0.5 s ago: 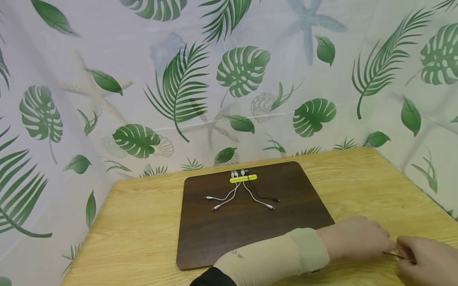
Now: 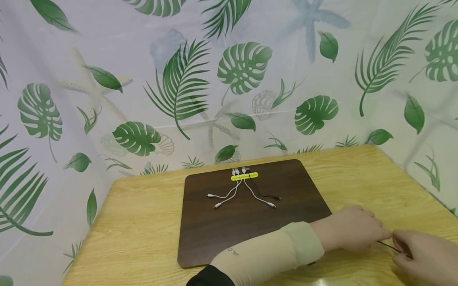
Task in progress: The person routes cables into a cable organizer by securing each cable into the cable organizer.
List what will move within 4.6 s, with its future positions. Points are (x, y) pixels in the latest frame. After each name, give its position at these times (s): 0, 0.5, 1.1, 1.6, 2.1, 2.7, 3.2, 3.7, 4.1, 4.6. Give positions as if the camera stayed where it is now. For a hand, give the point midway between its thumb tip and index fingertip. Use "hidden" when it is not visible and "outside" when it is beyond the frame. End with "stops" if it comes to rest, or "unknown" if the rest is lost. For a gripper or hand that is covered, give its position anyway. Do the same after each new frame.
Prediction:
black cable: (389, 246) (386, 241) (376, 231) (364, 223) (349, 215) (334, 206) (323, 201) (314, 195) (306, 191) (297, 186)
left hand: (376, 233) (370, 227) (356, 216) (344, 210) (328, 201) (317, 192) (309, 188) (300, 182) (295, 180) (286, 176)
right hand: (392, 245) (390, 240) (382, 232) (372, 226) (356, 220) (342, 210) (332, 205) (323, 199) (318, 196) (309, 190)

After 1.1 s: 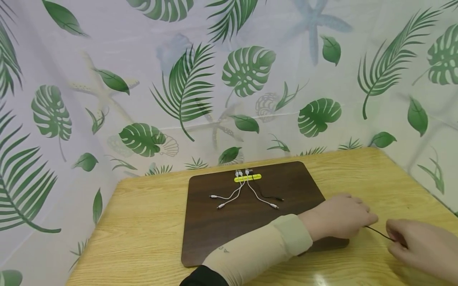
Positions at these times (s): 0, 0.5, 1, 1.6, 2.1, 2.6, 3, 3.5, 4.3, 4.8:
black cable: (379, 233) (368, 225) (352, 217) (337, 208) (326, 203) (317, 196) (309, 193) (300, 187) (286, 180) (280, 176)
left hand: (359, 218) (347, 212) (331, 203) (320, 194) (312, 190) (303, 184) (298, 182) (289, 178) (277, 172) (273, 167)
right hand: (385, 234) (375, 228) (359, 222) (345, 212) (335, 207) (326, 200) (321, 197) (312, 191) (298, 182) (294, 177)

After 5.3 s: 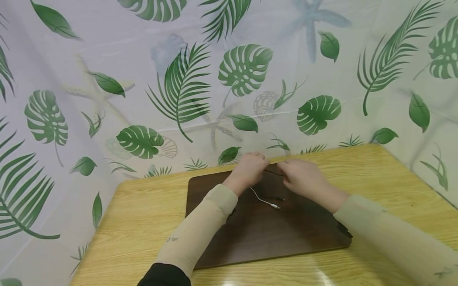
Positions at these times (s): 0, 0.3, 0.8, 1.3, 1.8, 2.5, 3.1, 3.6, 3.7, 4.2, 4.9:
black cable: (274, 173) (271, 174) (269, 178) (268, 181) (267, 182) (266, 183) stops
left hand: (267, 166) (264, 167) (261, 168) (262, 170) (262, 172) (260, 171) (260, 170) (261, 173) (261, 173) (259, 172) (263, 176)
right hand: (289, 173) (286, 173) (283, 177) (283, 181) (281, 184) (281, 185) (281, 184) (281, 185) stops

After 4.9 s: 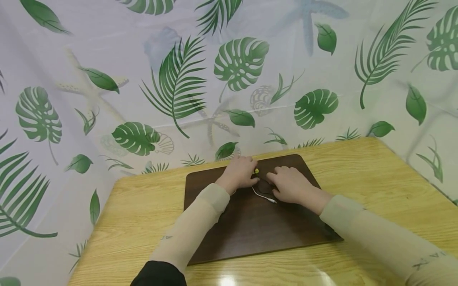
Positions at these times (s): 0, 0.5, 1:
left hand: (261, 172) (249, 181) (221, 196)

